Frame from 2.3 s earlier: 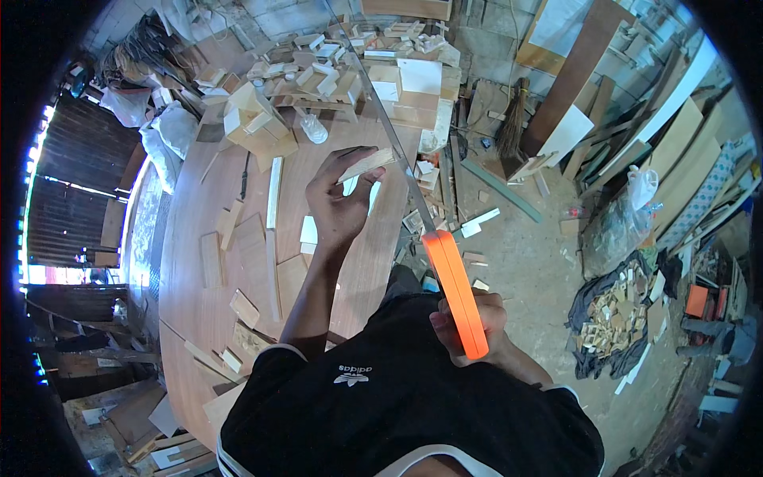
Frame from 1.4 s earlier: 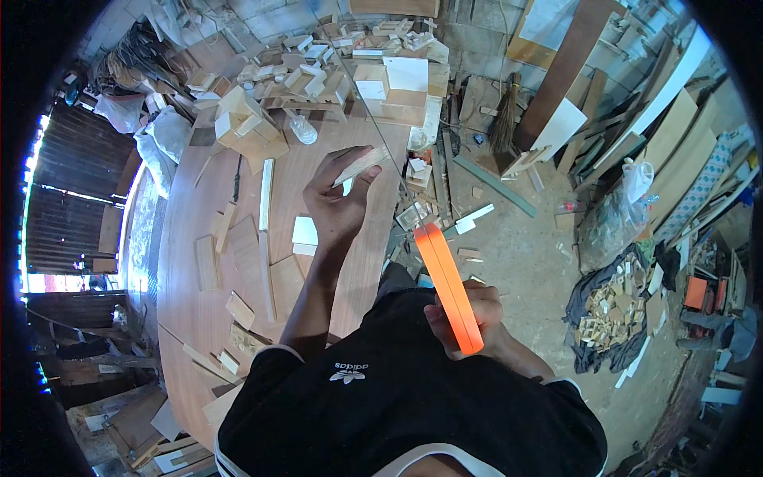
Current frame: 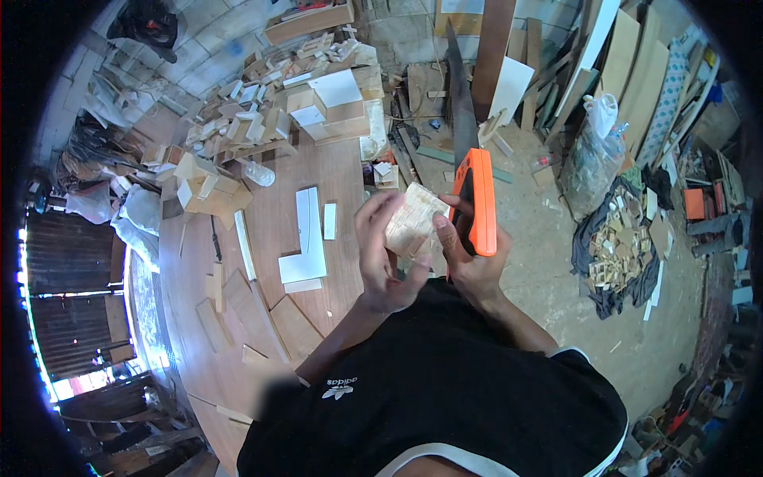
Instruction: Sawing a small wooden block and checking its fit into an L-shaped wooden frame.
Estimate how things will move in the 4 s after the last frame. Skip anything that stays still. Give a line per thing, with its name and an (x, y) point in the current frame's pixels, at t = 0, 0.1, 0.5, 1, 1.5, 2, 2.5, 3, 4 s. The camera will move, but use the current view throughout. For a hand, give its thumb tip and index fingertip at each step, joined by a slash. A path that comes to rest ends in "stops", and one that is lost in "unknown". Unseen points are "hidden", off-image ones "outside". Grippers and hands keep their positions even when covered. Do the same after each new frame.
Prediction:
hand saw with orange handle: (471, 155) (477, 157) (465, 173) (418, 240) (393, 225) (390, 217) (369, 190) stops
small wooden block with white face: (415, 219) (418, 216) (395, 218) (370, 238) hidden hidden hidden hidden hidden
left hand: (431, 248)/(400, 198) (420, 231)/(395, 191) (388, 221)/(388, 204) (364, 235)/(366, 228) (365, 214)/(364, 212) stops
right hand: (438, 220)/(447, 196) (439, 220)/(446, 200) (448, 215)/(451, 216) (412, 254)/(414, 252) (382, 235)/(387, 237) (380, 232)/(385, 231) (357, 196)/(358, 202) (353, 191)/(354, 200) (359, 198)/(359, 201)

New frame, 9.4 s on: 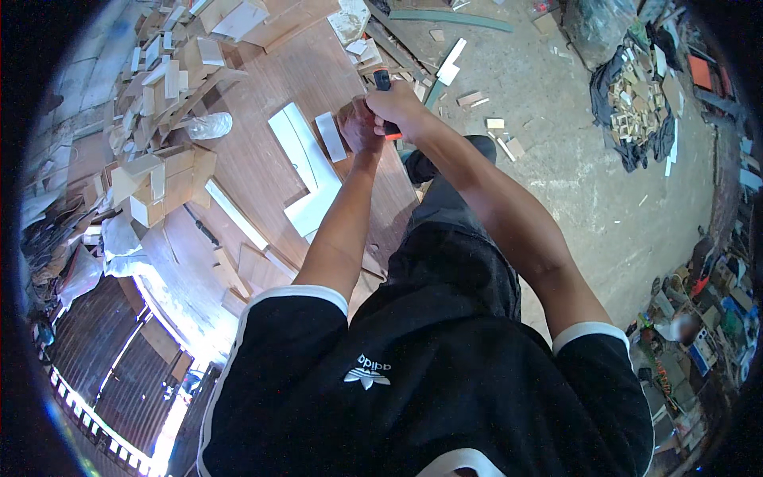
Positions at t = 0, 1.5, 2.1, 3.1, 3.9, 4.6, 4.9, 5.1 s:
hand saw with orange handle: (385, 92) (388, 86) (381, 92) (390, 85) (391, 87) (412, 88) (476, 102) (529, 121)
left hand: (380, 107)/(366, 104) (380, 103)/(368, 107) (383, 105)/(367, 103) (380, 104)/(371, 106) (375, 101)/(367, 102) (368, 99)/(362, 101) (359, 99)/(356, 102) (355, 106)/(347, 106)
right hand: (368, 98)/(372, 100) (369, 95)/(375, 95) (369, 100)/(373, 100) (369, 95)/(374, 94) (372, 96)/(376, 98) (395, 92)/(397, 90) (468, 102)/(475, 105) (530, 148)/(531, 147)

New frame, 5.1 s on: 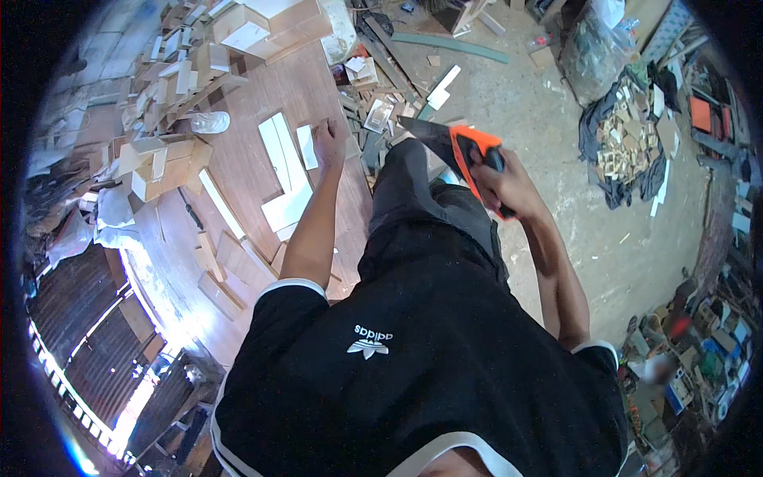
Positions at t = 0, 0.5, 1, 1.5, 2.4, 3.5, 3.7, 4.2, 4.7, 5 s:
hand saw with orange handle: (453, 143) (456, 122) (482, 104) (479, 128) (310, 188) (307, 193) stops
small wooden block with white face: hidden (355, 147) (393, 161) (406, 215) (354, 304) (353, 328) (349, 324) (345, 312) (337, 309) (339, 307)
short white-faced wooden slat: hidden hidden (352, 310) (352, 310) (352, 310) (350, 302) (339, 283) (322, 266) stops
left hand: (338, 121)/(332, 120) (362, 141)/(354, 132) (357, 144)/(389, 123) (372, 208)/(403, 184) (359, 308)/(352, 304) (353, 335)/(350, 327) (353, 332)/(349, 326) (353, 317)/(344, 316) (350, 325)/(349, 320) (348, 318)/(349, 313)
right hand: (474, 170)/(476, 170) (468, 161)/(472, 155) (546, 155)/(505, 121) (585, 215)/(527, 173) (346, 241)/(325, 228) (384, 292)/(373, 301) (372, 284)/(357, 288) (347, 300)/(331, 303) (337, 303)/(329, 303) (340, 301)/(332, 302)

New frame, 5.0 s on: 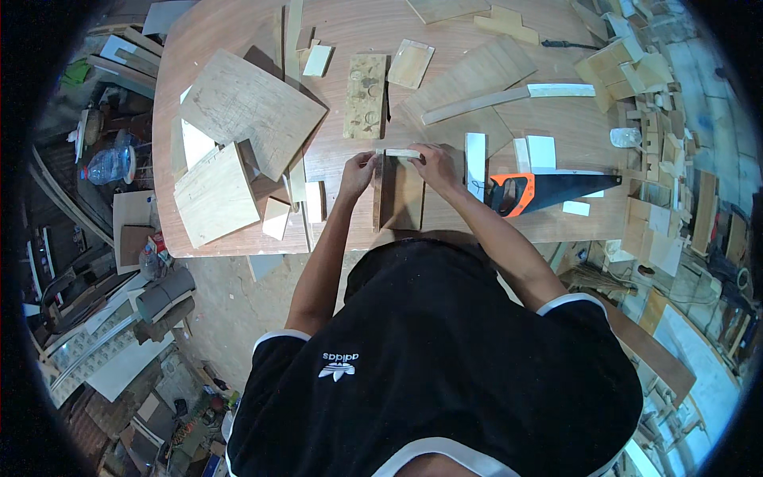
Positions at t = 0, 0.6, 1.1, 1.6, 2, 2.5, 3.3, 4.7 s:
short white-faced wooden slat: (476, 166) (476, 166) (474, 168) (428, 191) (418, 192) (423, 192) (422, 191) (421, 203)
left hand: (377, 156)/(376, 154) (381, 158)/(379, 155) (382, 147)/(375, 140) (384, 150)/(374, 145) (387, 154)/(375, 148) (385, 157)/(378, 148) (386, 158)/(378, 149) (387, 162)/(389, 139)
right hand: (411, 159)/(411, 148) (409, 160)/(409, 147) (467, 169)/(484, 150) (422, 187)/(431, 170) (414, 186)/(426, 173) (417, 187)/(427, 180) (415, 186)/(425, 178) (442, 201)/(445, 193)

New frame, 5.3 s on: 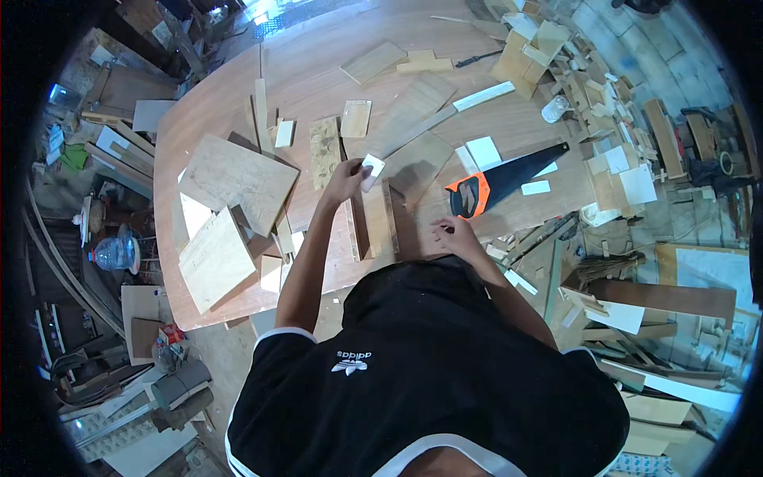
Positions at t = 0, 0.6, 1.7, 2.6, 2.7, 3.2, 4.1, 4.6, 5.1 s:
small wooden block with white face: (371, 171) (394, 197) (425, 211) (439, 207) (443, 208) (476, 188) (462, 167) (477, 166) (486, 167)
left hand: (372, 171)/(372, 166) (391, 205)/(393, 196) (423, 225)/(415, 187) (438, 213)/(433, 202) (444, 213)/(442, 204) (468, 189)/(472, 189) (454, 155)/(457, 166) (485, 163)/(473, 161) (485, 165)/(474, 161)
right hand: (436, 228)/(434, 226) (410, 203)/(416, 184) (431, 211)/(426, 194) (457, 222)/(455, 210) (465, 217)/(462, 204) (493, 194)/(491, 188) (478, 162)/(481, 141) (484, 155)/(479, 153) (495, 148)/(498, 135)

